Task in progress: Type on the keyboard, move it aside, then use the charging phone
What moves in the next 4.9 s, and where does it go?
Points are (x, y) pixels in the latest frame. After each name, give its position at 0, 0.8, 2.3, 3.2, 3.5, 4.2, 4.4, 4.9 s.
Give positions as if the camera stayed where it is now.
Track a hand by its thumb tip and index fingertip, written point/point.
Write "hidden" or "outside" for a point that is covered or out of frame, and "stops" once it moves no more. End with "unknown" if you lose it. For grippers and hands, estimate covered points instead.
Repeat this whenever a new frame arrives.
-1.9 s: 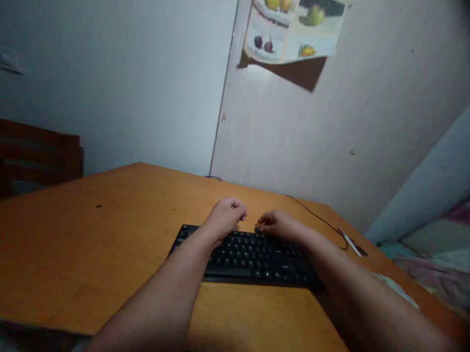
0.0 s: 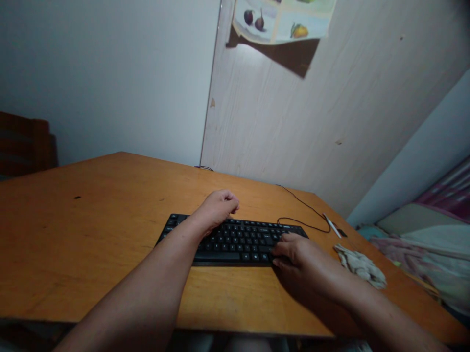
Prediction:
crumpled white cloth: (362, 266) (362, 266) (362, 266) (362, 266) (359, 251) (335, 237) (302, 229) hidden
left hand: (237, 206)/(238, 207) (237, 205)/(237, 207) (232, 202)/(234, 203) (208, 173)/(204, 171) (165, 208)/(164, 203) (174, 253)/(164, 223) (174, 264)/(172, 225) (174, 258)/(163, 221)
right hand: (278, 261)/(279, 268) (280, 262)/(273, 258) (284, 277)/(274, 258) (315, 253)/(308, 241) (338, 245)/(335, 236) (321, 229)/(312, 229) (293, 225)/(291, 222) (273, 224)/(268, 222)

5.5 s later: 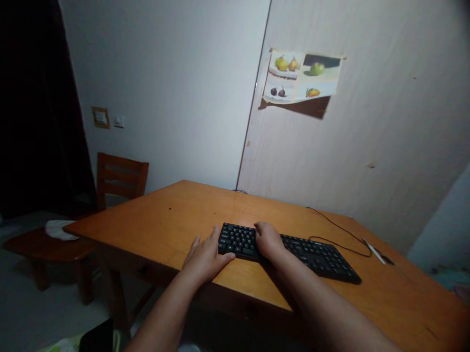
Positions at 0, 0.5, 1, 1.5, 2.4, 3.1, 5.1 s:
black keyboard: (288, 250) (285, 251) (282, 249) (273, 246) (285, 250) (276, 246) (273, 232)
crumpled white cloth: hidden hidden (248, 231) (315, 245) (228, 236) (288, 249) (363, 263)
left hand: (232, 254)/(219, 225) (224, 256)/(217, 223) (229, 253)/(226, 232) (230, 251)/(225, 233) (226, 252)/(216, 224) (228, 251)/(224, 232) unknown
right hand: (257, 229)/(253, 228) (216, 226)/(215, 226) (253, 235)/(247, 233) (323, 249)/(315, 247) (231, 242)/(225, 241) (294, 259)/(285, 254) (359, 253)/(359, 253)

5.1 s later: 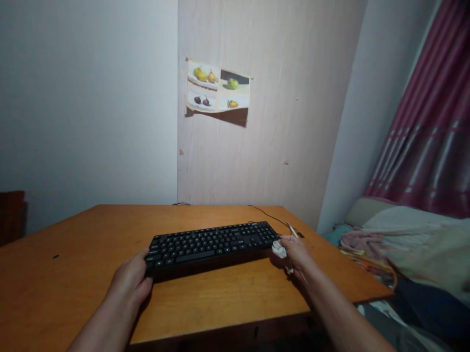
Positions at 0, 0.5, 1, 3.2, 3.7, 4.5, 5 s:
black keyboard: (216, 243) (232, 228) (239, 211) (287, 227) (286, 226) (282, 231) (282, 231)
crumpled white cloth: (280, 250) (293, 236) (303, 249) (329, 245) (329, 246) (320, 243) (256, 273)
right hand: (278, 242)/(279, 241) (290, 228)/(289, 230) (305, 241)/(304, 238) (339, 241)/(338, 237) (340, 242)/(338, 238) (329, 239)/(324, 235) (259, 299)/(252, 276)

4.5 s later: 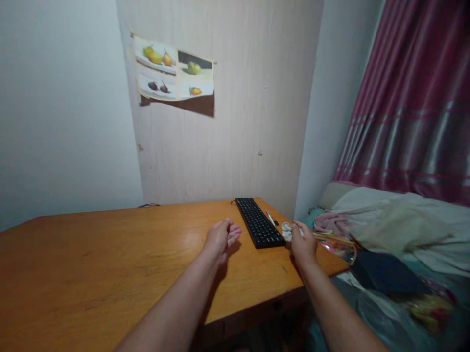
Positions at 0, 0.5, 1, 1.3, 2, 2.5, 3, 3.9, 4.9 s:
crumpled white cloth: (287, 231) (220, 272) hidden hidden hidden (115, 335) hidden hidden hidden
left hand: (229, 220)/(233, 224) (124, 224)/(126, 227) (112, 235)/(114, 242) (108, 233)/(111, 239) (95, 229)/(99, 235) (87, 229)/(92, 236) (35, 232)/(46, 235) outside unknown
right hand: (294, 226)/(291, 222) (221, 299)/(218, 274) unknown

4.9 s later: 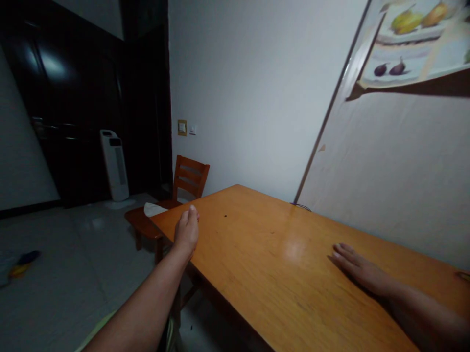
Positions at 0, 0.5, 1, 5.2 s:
right hand: (331, 260)/(326, 251) (219, 246)/(222, 229) (247, 236)/(245, 227) unknown

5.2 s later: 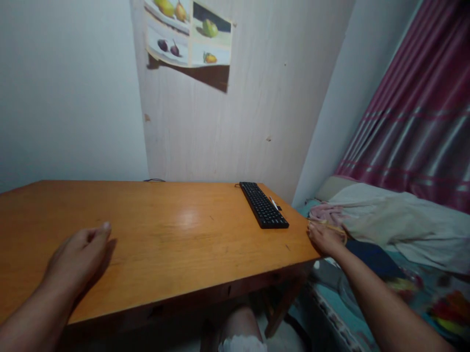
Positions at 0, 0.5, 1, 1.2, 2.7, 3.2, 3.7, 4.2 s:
crumpled white cloth: hidden (254, 244) (297, 247) (318, 248) hidden hidden hidden hidden
black smartphone with white charging cable: hidden hidden hidden hidden outside outside hidden (5, 244)

